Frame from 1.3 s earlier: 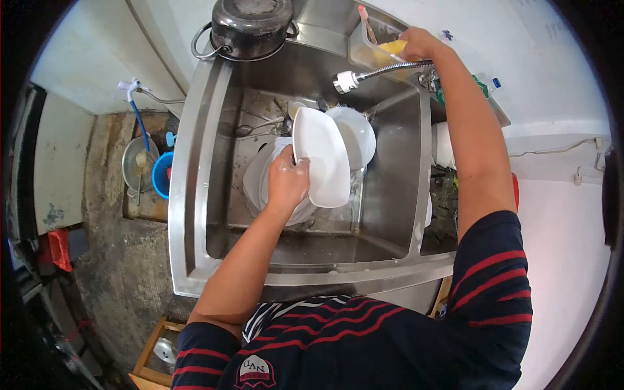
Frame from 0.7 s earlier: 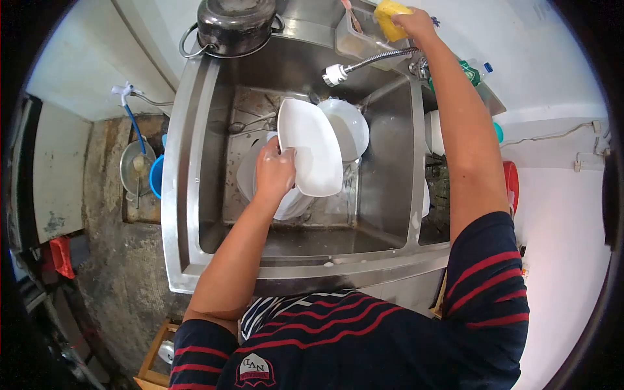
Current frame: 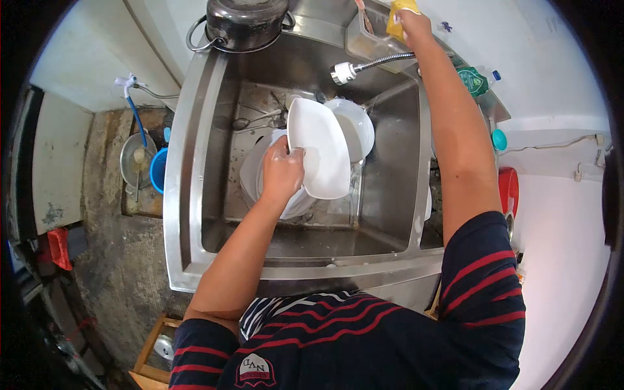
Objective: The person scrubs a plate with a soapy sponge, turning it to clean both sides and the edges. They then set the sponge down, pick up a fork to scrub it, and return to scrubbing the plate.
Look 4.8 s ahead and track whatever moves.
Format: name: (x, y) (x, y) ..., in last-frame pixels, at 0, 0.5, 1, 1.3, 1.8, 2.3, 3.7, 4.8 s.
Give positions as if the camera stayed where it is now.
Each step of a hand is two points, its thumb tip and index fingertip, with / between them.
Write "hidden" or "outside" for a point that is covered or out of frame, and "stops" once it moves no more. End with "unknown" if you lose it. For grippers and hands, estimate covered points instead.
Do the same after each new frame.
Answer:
white square plate: (320, 148) (321, 147) (329, 165) (343, 176) (342, 177) (328, 150) (335, 176) (343, 180)
yellow sponge: (401, 18) (400, 21) (323, 144) (358, 161) (360, 148) (321, 179) (362, 147) (373, 147)
left hand: (299, 148)/(300, 144) (300, 147)/(302, 143) (317, 157)/(317, 151) (327, 164)/(328, 156) (329, 154)/(328, 151) (304, 137)/(303, 133) (324, 160)/(321, 155) (329, 160)/(326, 152)
right hand: (395, 8)/(402, 10) (405, 7)/(410, 11) (326, 156)/(331, 130) (356, 176)/(358, 155) (351, 168)/(353, 152) (327, 195)/(327, 178) (360, 155)/(363, 141) (371, 159)/(375, 143)

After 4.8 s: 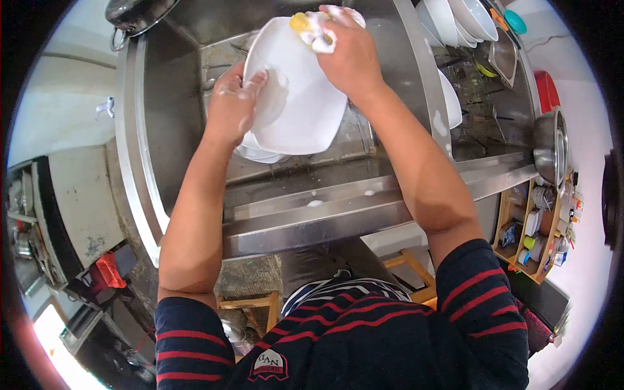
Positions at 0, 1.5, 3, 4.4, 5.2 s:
white square plate: (295, 86) (243, 59) (284, 89) (296, 102) (253, 72)
yellow sponge: (310, 28) (300, 44) (349, 39) (315, 39) (321, 48)
left hand: (259, 66)/(261, 62) (209, 57)/(211, 54) (232, 61)/(229, 63) (279, 108)/(278, 92) (220, 51)/(223, 56)
right hand: (316, 44)/(311, 22) (289, 42)/(311, 21) (338, 40)/(332, 23) (301, 52)/(303, 28) (301, 47)/(296, 34)

